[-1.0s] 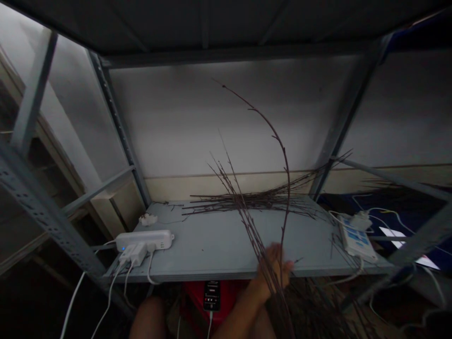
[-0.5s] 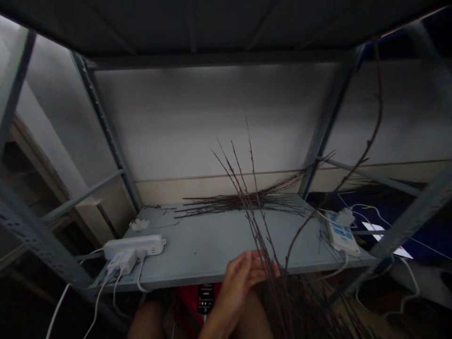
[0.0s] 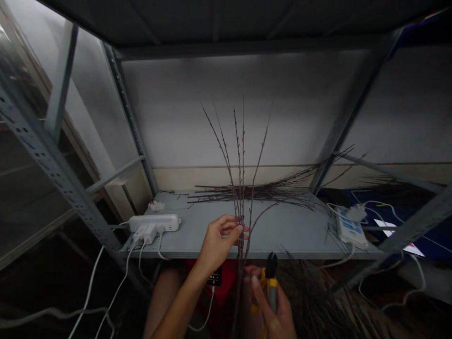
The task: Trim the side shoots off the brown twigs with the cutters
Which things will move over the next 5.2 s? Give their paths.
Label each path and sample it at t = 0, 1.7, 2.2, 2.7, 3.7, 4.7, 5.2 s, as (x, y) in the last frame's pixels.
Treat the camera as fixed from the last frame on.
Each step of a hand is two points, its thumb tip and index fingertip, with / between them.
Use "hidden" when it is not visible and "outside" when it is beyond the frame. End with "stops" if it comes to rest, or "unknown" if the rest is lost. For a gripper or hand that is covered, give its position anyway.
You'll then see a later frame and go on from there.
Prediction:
branching brown twig bunch: (241, 218) hidden (234, 233) (228, 245) (217, 234) (223, 217) (232, 190)
yellow-handled cutters: (269, 281) hidden (268, 263) (256, 265) (253, 265) hidden hidden
left hand: (245, 226)/(243, 224) (132, 170)/(138, 158) (236, 234)/(243, 237) (247, 249)/(246, 246) (208, 217)/(217, 218) (228, 205)/(229, 199) (243, 195)/(246, 198)

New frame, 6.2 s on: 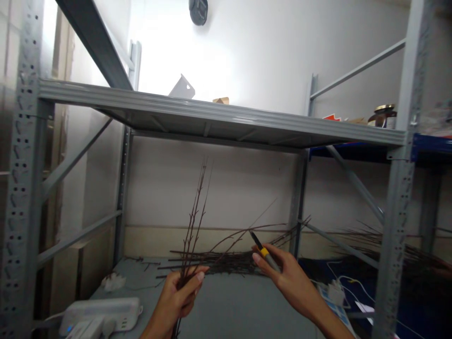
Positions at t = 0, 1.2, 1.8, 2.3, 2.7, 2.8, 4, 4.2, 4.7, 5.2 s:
branching brown twig bunch: (188, 256) (178, 259) (181, 257) (179, 267) (183, 281) (186, 277) (209, 312) (210, 316) (208, 319) (206, 330)
yellow-handled cutters: (264, 252) (268, 248) (273, 252) (265, 246) (211, 320) (214, 319) (241, 322) (244, 326) (248, 332) outside
left hand: (204, 273)/(207, 273) (189, 273)/(192, 273) (191, 273)/(195, 273) (193, 273)/(196, 272) (195, 252)/(202, 246) (197, 257)/(199, 247) (213, 334)/(204, 326) (213, 337)/outside outside (207, 338)/(203, 331)
right hand: (255, 254)/(252, 247) (257, 248)/(260, 247) (262, 252)/(264, 248) (252, 244)/(255, 252) (195, 332)/(199, 331) (191, 332)/(200, 332) (213, 325)/(227, 321) (215, 323)/(228, 324) (218, 327)/(232, 330) (214, 337)/(228, 337)

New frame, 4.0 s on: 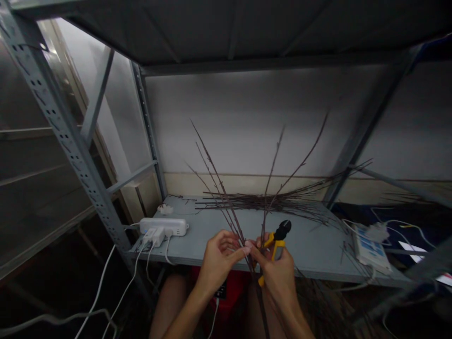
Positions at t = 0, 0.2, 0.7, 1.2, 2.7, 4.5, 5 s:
branching brown twig bunch: (244, 234) (245, 236) (243, 238) (241, 244) (249, 240) hidden hidden
yellow-handled cutters: (276, 243) (278, 246) (281, 250) (276, 254) (279, 250) (314, 185) (312, 185)
left hand: (249, 247)/(240, 242) (249, 249)/(246, 252) (239, 249)/(243, 252) (243, 249)/(239, 244) (262, 250)/(261, 256) unknown
right hand: (248, 242)/(261, 241) (250, 241)/(262, 242) (253, 244)/(265, 247) (249, 249)/(261, 250) (274, 257)/(280, 244) (300, 194)/(309, 193) (299, 194)/(306, 192)

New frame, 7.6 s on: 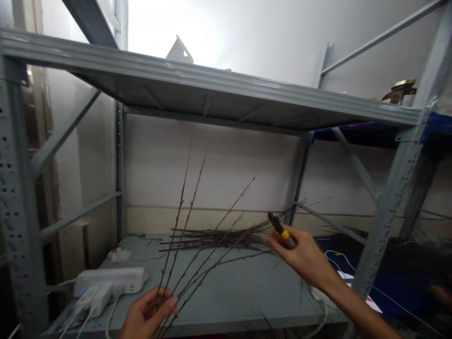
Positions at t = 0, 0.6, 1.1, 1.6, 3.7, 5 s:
branching brown twig bunch: hidden (185, 250) (195, 244) (200, 252) (208, 248) (205, 261)
yellow-handled cutters: (283, 234) (232, 259) (222, 253) (232, 248) (243, 233) (230, 232)
right hand: (267, 239)/(277, 246) (222, 270)/(225, 255) (226, 261)/(220, 249) (233, 256)/(230, 245) (229, 237)/(230, 236) (216, 241)/(216, 235)

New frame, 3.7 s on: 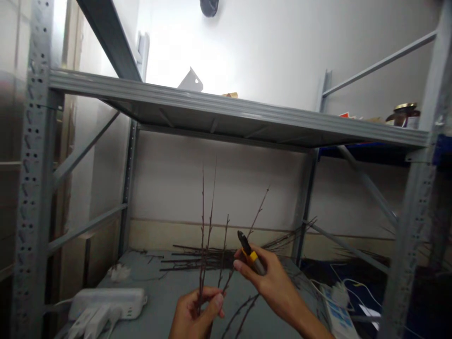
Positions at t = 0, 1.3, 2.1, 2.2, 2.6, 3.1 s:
branching brown twig bunch: (214, 271) (211, 286) (211, 284) (211, 283) (209, 274) (209, 264)
yellow-handled cutters: (251, 255) (237, 254) (240, 252) (241, 252) (247, 261) (248, 265)
left hand: (223, 293)/(223, 299) (218, 280)/(221, 291) (222, 284)/(228, 284) (222, 284)/(227, 282) (221, 279)/(224, 276) (221, 280)/(219, 278)
right hand: (236, 259)/(237, 258) (222, 263)/(223, 256) (227, 258)/(225, 257) (229, 258)/(226, 255) (258, 267)/(244, 251) (255, 269)/(248, 258)

